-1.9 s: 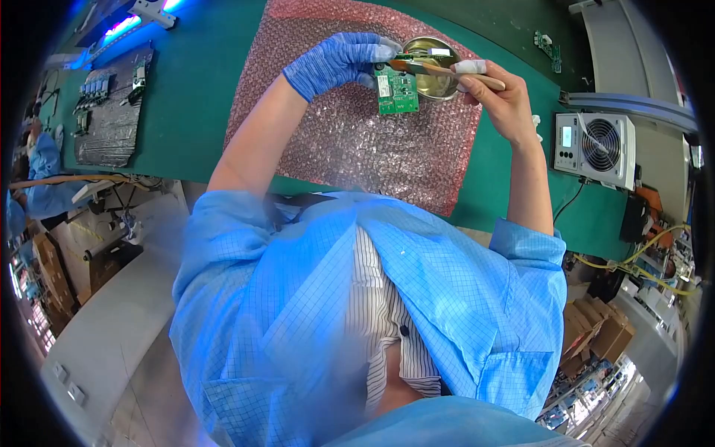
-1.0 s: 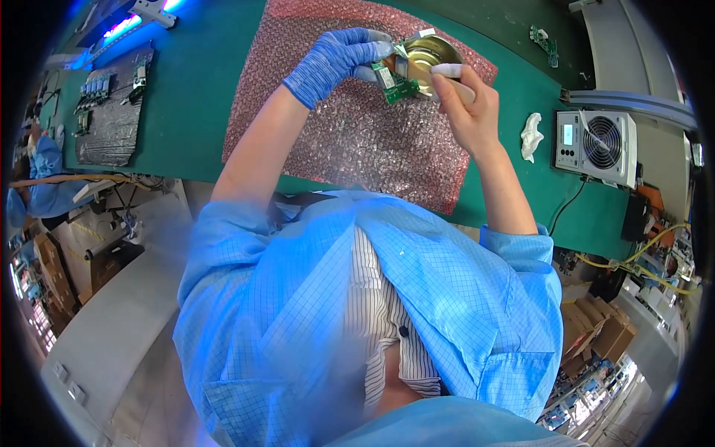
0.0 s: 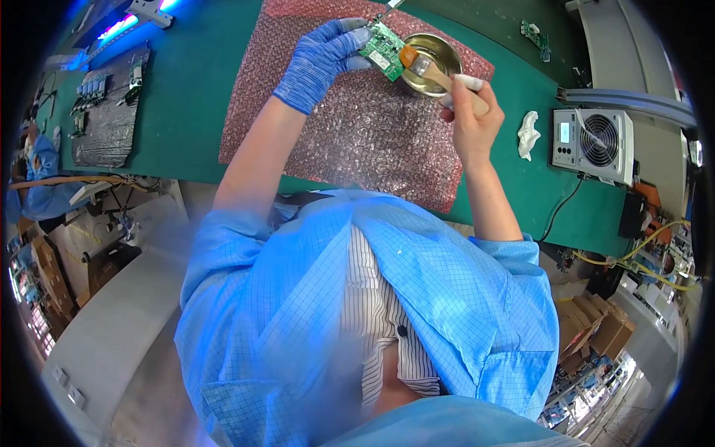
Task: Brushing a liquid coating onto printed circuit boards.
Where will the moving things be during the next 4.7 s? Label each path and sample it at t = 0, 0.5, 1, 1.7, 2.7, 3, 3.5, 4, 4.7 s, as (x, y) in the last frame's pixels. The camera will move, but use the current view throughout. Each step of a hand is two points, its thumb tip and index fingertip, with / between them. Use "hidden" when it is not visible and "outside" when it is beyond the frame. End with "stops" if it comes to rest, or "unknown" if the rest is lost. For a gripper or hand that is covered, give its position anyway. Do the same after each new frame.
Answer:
wooden-handled brush: (442, 79) (437, 74) (413, 80) (553, 55) (411, 19) (467, 87) (458, 86) (498, 89) (433, 73)
green circuit board: (384, 50) (378, 40) (368, 29) outside outside stops
green circuit board: (534, 36) (534, 36) (534, 36) (534, 36) (357, 43) (293, 72) (324, 94) (351, 79) (382, 90)
left hand: (363, 37)/(365, 27) (354, 32)/(354, 22) (347, 24)/(344, 17) outside (335, 39)/(350, 43) (272, 65)/(285, 62) (300, 71)/(312, 71) (324, 53)/(336, 53) (378, 52)/(385, 51)
right hand: (461, 83)/(456, 82) (453, 71)/(448, 74) (426, 74)/(425, 78) (539, 51)/(551, 57) (409, 57)/(414, 32) (483, 82)/(481, 82) (471, 83)/(468, 83) (513, 86)/(508, 85) (452, 82)/(443, 69)

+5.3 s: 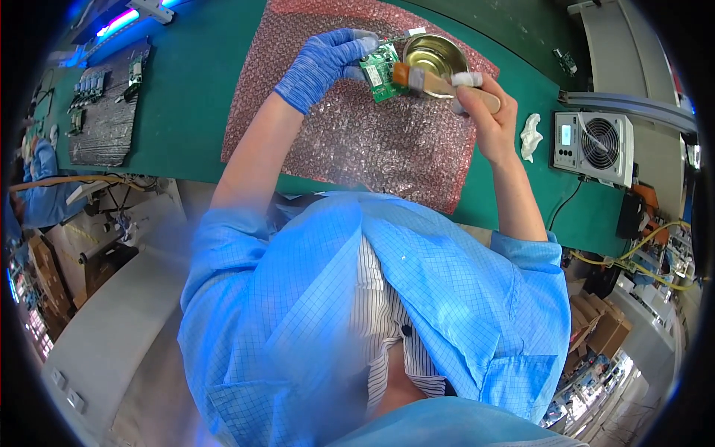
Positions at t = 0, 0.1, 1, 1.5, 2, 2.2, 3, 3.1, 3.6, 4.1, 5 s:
wooden-handled brush: (444, 87) (432, 77) (436, 97) (433, 65) (427, 88) (423, 88) (510, 44) (529, 47) (564, 51) (513, 8) (437, 19)
green circuit board: (383, 74) (388, 77) (377, 60) (383, 57) (376, 43) (372, 39) outside outside outside outside hidden
green circuit board: (566, 63) (566, 63) (566, 63) (566, 63) (566, 63) (566, 63) (566, 63) (566, 63) (566, 63) (504, 1) (275, 34)
left hand: (371, 44)/(373, 39) (374, 45)/(377, 42) (351, 37)/(359, 28) (356, 40)/(359, 29) (344, 30)/(346, 23) (339, 30)/(339, 24) outside outside outside (365, 4)/outside (276, 48)/(262, 33)
right hand: (459, 93)/(449, 82) (447, 84)/(438, 71) (452, 100)/(443, 89) (448, 76)/(444, 65) (442, 89)/(437, 83) (438, 89)/(433, 84) (509, 49)/(509, 48) (522, 48)/(526, 50) (554, 58)/(563, 46) (505, 13)/(514, 9) (446, 25)/(447, 23)

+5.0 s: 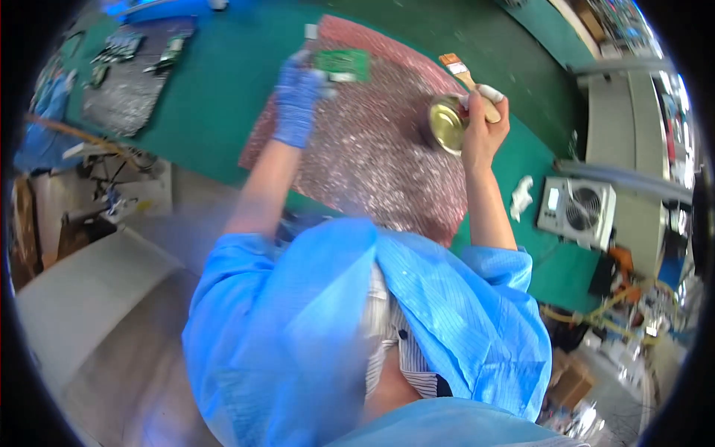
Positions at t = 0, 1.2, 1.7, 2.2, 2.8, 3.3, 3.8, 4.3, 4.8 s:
wooden-handled brush: (469, 85) (513, 157) (477, 131) (459, 152) (443, 151) (457, 155) (454, 151) (461, 131) (442, 141)
green circuit board: (341, 65) (410, 109) (425, 136) (417, 127) (415, 123) (415, 122) (415, 112) (420, 100) (415, 96)
left hand: (320, 72)/(310, 53) (383, 83)/(391, 79) (416, 100)/(422, 96) (410, 99)/(415, 92) (406, 99)/(410, 90) (404, 100)/(410, 90) (397, 90)/(400, 80) (395, 84)/(397, 71) (391, 80)/(392, 69)
right hand: (476, 92)/(476, 90) (532, 158)/(524, 155) (500, 141)/(490, 130) (473, 152)/(465, 146) (451, 151)/(449, 144) (466, 152)/(460, 146) (469, 152)/(463, 145) (472, 136)/(467, 134) (456, 136)/(452, 138)

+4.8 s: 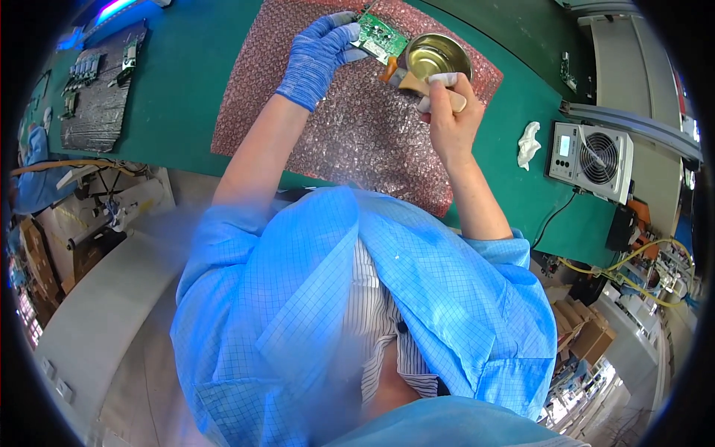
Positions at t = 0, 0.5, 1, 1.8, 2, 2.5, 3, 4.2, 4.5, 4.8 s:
wooden-handled brush: (422, 86) (446, 65) (554, 64) (511, 10) outside (534, 57) (575, 60) outside (404, 7) (394, 26)
green circuit board: (381, 39) (379, 13) outside stops
green circuit board: (566, 73) (566, 73) (566, 73) (495, 7) outside stops
green circuit board: hidden hidden (590, 77) (590, 77) (590, 77) (590, 77) (590, 77) outside (393, 38) (373, 127)
left hand: (353, 28)/(354, 17) (348, 0)/outside outside (256, 8)/(247, 2) (257, 9)/(250, 3) (285, 4)/outside outside outside (364, 7)/(384, 23) (336, 90)/(349, 85)
right hand: (439, 79)/(434, 81) (466, 65)/(457, 64) (542, 63)/(549, 67) (503, 19)/(512, 14) outside (524, 61)/(528, 60) (557, 66)/(566, 63) (510, 1)/outside (424, 36)/(415, 27) (406, 66)/(407, 45)

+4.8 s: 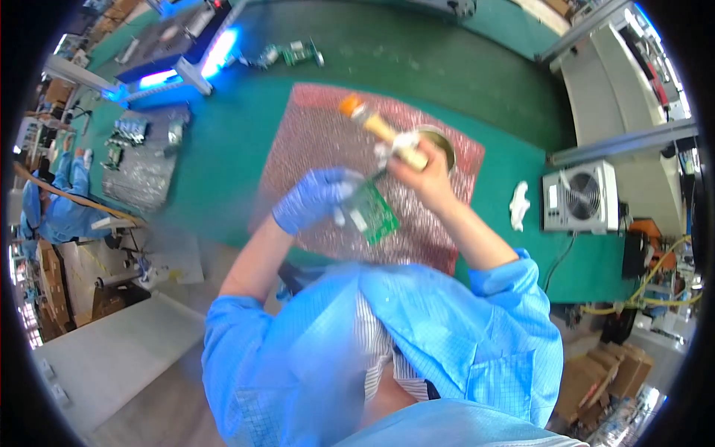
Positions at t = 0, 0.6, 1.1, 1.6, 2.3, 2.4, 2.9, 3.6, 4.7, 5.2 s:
wooden-handled brush: (383, 131) (450, 171) (465, 171) (471, 164) (428, 174) (427, 187) (410, 183) (425, 179) (429, 158) (502, 185)
green circuit board: (369, 212) (343, 183) (358, 169) (380, 177) (375, 183) (369, 186) (370, 185) (363, 186) (345, 150) (291, 53)
left hand: (345, 186)/(355, 181) (312, 161)/(325, 161) (325, 144)/(338, 140) (370, 138)/(379, 134) (379, 144)/(385, 138) (375, 142)/(380, 137) (376, 145)/(378, 137) (362, 141)/(367, 133) (339, 113)/(337, 107) (309, 62)/(303, 63)
right hand: (395, 163)/(394, 145) (462, 167)/(458, 166) (480, 165)/(473, 164) (492, 162)/(486, 159) (435, 176)/(433, 171) (434, 185)/(433, 181) (417, 183)/(418, 176) (432, 181)/(428, 176) (441, 161)/(436, 158) (498, 185)/(498, 186)

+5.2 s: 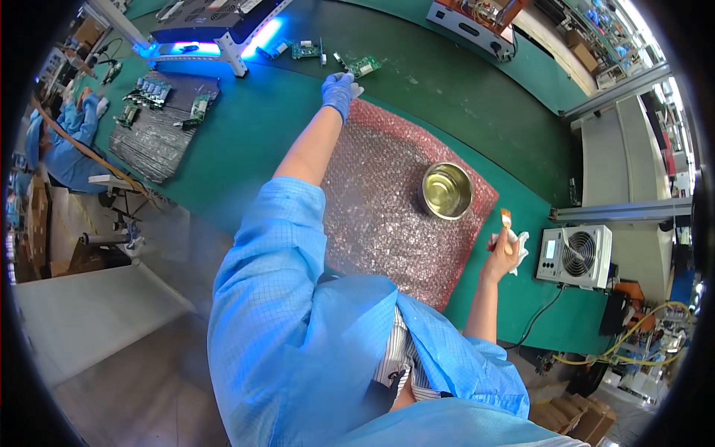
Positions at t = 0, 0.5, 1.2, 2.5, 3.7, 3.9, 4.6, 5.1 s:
wooden-handled brush: (507, 230) (524, 217) stops
green circuit board: (362, 67) (326, 63) stops
left hand: (350, 73)/(344, 73) (205, 140)/(199, 139) (214, 157)/(199, 158) (212, 159)/(198, 161) (211, 157)/(196, 159) (210, 159)/(196, 161) (206, 151)/(196, 152) (205, 150)/(195, 152)
right hand: (504, 230)/(504, 230) (502, 222)/(518, 214) (507, 218)/(520, 212) (507, 219)/(520, 213) (507, 219)/(519, 212) stops

